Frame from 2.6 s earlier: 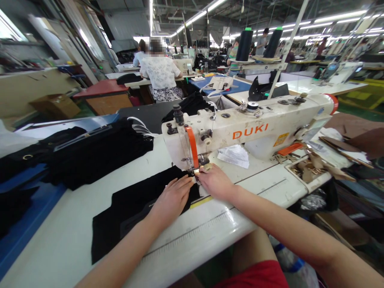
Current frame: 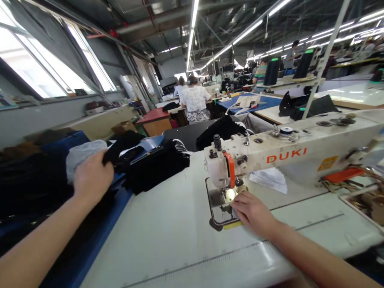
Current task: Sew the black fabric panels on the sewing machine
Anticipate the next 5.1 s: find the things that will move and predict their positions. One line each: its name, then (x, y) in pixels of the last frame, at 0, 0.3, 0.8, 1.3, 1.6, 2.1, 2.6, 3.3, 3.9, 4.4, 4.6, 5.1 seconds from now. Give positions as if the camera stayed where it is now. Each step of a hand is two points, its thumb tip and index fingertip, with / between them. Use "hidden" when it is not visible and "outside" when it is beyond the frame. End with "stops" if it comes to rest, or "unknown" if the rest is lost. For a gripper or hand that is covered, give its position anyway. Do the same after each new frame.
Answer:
black fabric panel: (122, 147) (146, 155) (153, 157) stops
black fabric panel: hidden hidden (38, 244) (66, 235) (87, 229) (174, 228) (178, 222) stops
small white label: hidden hidden hidden hidden hidden hidden hidden (222, 218) (211, 203) stops
left hand: (114, 161)/(118, 146) (157, 157)/(153, 151) (75, 228)/(75, 219) unknown
right hand: (235, 207)/(231, 211) (237, 206)/(231, 210) (236, 211)/(230, 213) (237, 211)/(231, 213) (235, 209)/(230, 212) (275, 185)/(270, 184) (275, 180)/(272, 183) (226, 221)/(227, 223) (228, 229)/(223, 223) (229, 229)/(223, 223) (229, 229)/(224, 223) (231, 214)/(228, 212)

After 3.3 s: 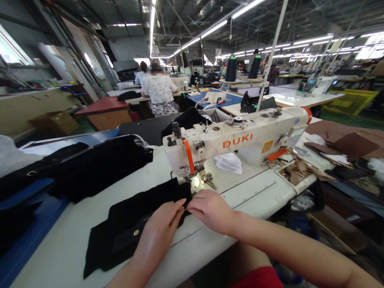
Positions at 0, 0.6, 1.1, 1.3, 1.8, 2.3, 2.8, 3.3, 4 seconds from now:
black fabric panel: (135, 224) (136, 225) (136, 223) (136, 223) (138, 223) (141, 219) (143, 218) (144, 215) (145, 215)
small white label: (184, 207) (174, 196) (176, 195) (176, 195) (176, 196) (177, 193) (179, 191) stops
left hand: (182, 212)/(186, 200) (182, 199)/(189, 198) (183, 198)/(190, 197) (183, 198)/(190, 196) (184, 200)/(191, 196) (188, 203)/(190, 191) (190, 202)/(192, 190) stops
right hand: (188, 210)/(189, 211) (191, 217)/(186, 213) (192, 217)/(187, 213) (192, 216)/(187, 212) (194, 203)/(192, 202) (193, 194)/(194, 195) (195, 192)/(196, 194) stops

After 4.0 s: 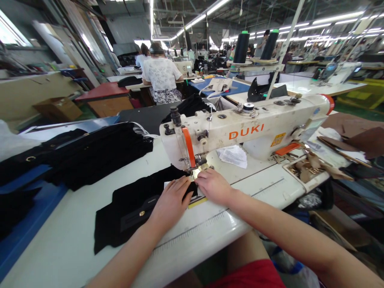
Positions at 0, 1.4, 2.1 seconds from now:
black fabric panel: (142, 206) (123, 227) (54, 125)
small white label: (178, 182) (173, 195) (100, 115)
left hand: (191, 192)/(193, 181) (170, 220)/(167, 193) (80, 136)/(76, 127)

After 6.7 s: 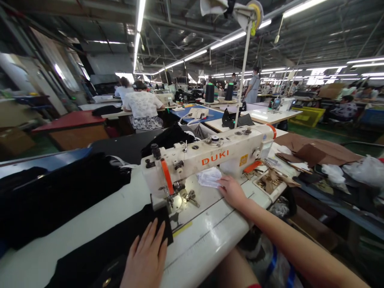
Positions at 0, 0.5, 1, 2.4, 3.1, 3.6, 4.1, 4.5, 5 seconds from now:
black fabric panel: (114, 256) (106, 262) (103, 271) (99, 273) (100, 270) (101, 269) (102, 267) stops
small white label: hidden (215, 183) (209, 193) (161, 222) (152, 222) stops
left hand: (162, 244)/(165, 224) (165, 242)/(167, 223) (158, 245)/(160, 226) (160, 225)/(167, 223) (157, 226)/(167, 223) (159, 226)/(168, 222) (161, 228)/(169, 221) (157, 232)/(157, 207) (164, 234)/(170, 220)
right hand: (219, 187)/(215, 185) (216, 185)/(214, 189) (211, 194)/(208, 196) (171, 244)/(167, 239) (173, 243)/(168, 240) (173, 244)/(167, 240) (173, 235)/(169, 232) (172, 233)/(171, 228) (173, 229)/(173, 227)

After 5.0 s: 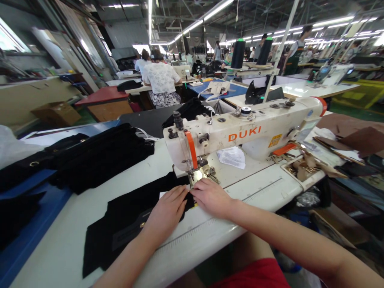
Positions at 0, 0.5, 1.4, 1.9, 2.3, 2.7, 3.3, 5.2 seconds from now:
black fabric panel: (136, 218) (142, 212) (145, 210) (146, 209) (147, 205) (131, 225) hidden (94, 147)
small white label: (175, 191) (179, 187) (180, 184) (180, 184) (179, 180) (172, 193) hidden hidden
left hand: (185, 201)/(190, 191) (190, 197)/(194, 186) (192, 192)/(195, 181) (192, 192)/(195, 181) (192, 186)/(192, 177) (183, 202)/(185, 187) unknown
right hand: (193, 198)/(193, 197) (197, 189)/(197, 188) (197, 183)/(198, 185) (198, 185)/(197, 186) (198, 184)/(198, 185) (200, 185)/(199, 187) (199, 189)/(195, 192) (200, 192)/(195, 195)

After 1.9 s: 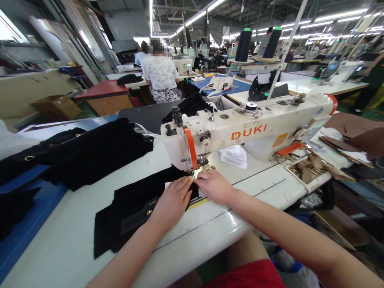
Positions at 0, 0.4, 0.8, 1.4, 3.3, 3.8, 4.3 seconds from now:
black fabric panel: (143, 208) (143, 204) (126, 225) hidden (90, 141) stops
black fabric panel: hidden hidden hidden hidden hidden (38, 250) (118, 230)
small white label: (179, 182) (178, 178) (170, 192) hidden hidden hidden hidden
left hand: (190, 191)/(194, 180) (190, 185)/(191, 176) (181, 201)/(184, 186) unknown
right hand: (197, 184)/(196, 185) (197, 183)/(197, 184) (199, 184)/(198, 186) (198, 189)/(194, 191) (199, 191)/(194, 195) (199, 189)/(194, 193) (233, 166)/(227, 164)

